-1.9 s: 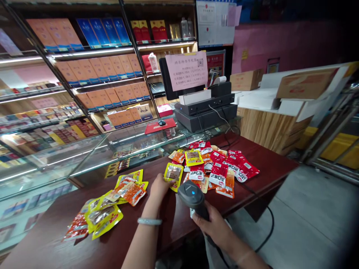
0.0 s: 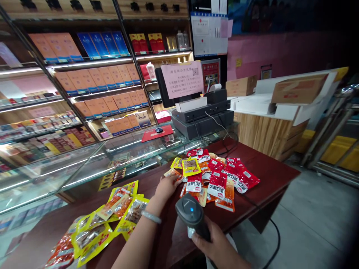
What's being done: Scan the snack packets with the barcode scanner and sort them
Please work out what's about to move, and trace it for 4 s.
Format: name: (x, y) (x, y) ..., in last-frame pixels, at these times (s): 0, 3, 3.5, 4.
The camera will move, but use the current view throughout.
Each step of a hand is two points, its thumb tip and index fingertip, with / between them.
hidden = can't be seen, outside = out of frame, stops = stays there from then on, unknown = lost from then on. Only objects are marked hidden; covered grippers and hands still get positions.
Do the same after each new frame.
handheld barcode scanner: (191, 214) (184, 224) (195, 230) (222, 225)
orange snack packet: (173, 175) (119, 207) stops
red and white snack packet: (194, 184) (113, 230) (101, 236) (101, 236)
left hand: (180, 181)/(181, 177) (113, 233)/(107, 233) (150, 221)/(145, 212) (193, 218)/(181, 216)
right hand: (190, 235)/(187, 221) (181, 249)/(184, 243) (196, 258)/(198, 250) (220, 249)/(219, 240)

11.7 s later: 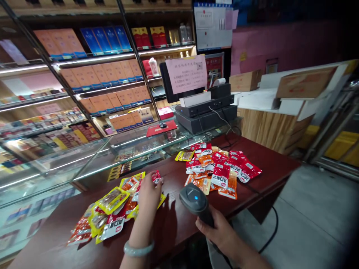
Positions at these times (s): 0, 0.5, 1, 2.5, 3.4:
handheld barcode scanner: hidden (209, 194) (209, 193) (193, 185) (192, 192)
yellow snack packet: (185, 155) (182, 154) (181, 161) (179, 209) (171, 218)
left hand: (160, 179)/(155, 173) (193, 159)/(188, 153) (178, 172)/(180, 172) (179, 191)/(169, 182) (157, 212)/(160, 211)

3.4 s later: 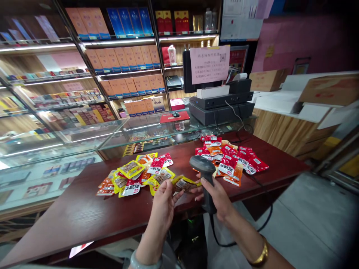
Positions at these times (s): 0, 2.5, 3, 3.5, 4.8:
handheld barcode scanner: (203, 169) (213, 185) (223, 183) (203, 190) (195, 190)
yellow snack packet: (185, 183) (116, 200) stops
orange snack packet: (200, 165) (200, 165) (202, 174) (178, 177) (107, 188)
left hand: (172, 178)/(173, 180) (193, 174)/(189, 165) (199, 178)/(195, 166) (177, 181)/(168, 176) unknown
right hand: (200, 177)/(198, 176) (210, 198)/(210, 196) (220, 195)/(220, 195) (203, 205)/(203, 203) (193, 205)/(195, 202)

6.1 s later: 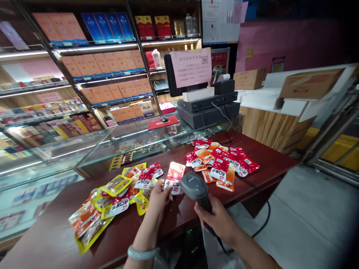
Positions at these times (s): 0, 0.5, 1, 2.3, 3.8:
handheld barcode scanner: (195, 188) (188, 196) (198, 195) (198, 191) (194, 196)
red and white snack packet: (174, 177) (136, 188) (149, 176) stops
red and white snack packet: (192, 159) (192, 159) (192, 159) (178, 177) (84, 220)
left hand: (175, 183)/(169, 187) (136, 192)/(128, 197) (172, 180)/(169, 176) (175, 175)/(169, 180) (172, 182)/(169, 180)
right hand: (191, 204)/(195, 206) (185, 213)/(190, 212) (195, 212)/(197, 209) (195, 209)/(197, 206) (190, 215)/(194, 210)

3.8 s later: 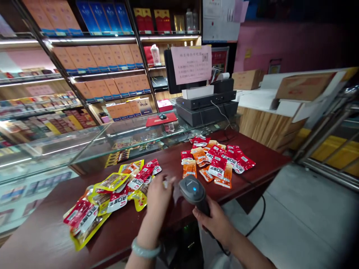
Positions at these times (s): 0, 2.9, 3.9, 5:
handheld barcode scanner: (193, 191) (197, 183) (218, 178) (183, 188)
red and white snack packet: (187, 156) hidden (132, 179) (132, 179)
orange snack packet: (199, 155) (199, 155) (201, 151) (150, 168)
right hand: (190, 209)/(193, 205) (193, 199)/(196, 200) (215, 189)/(217, 192) (180, 208)/(184, 203)

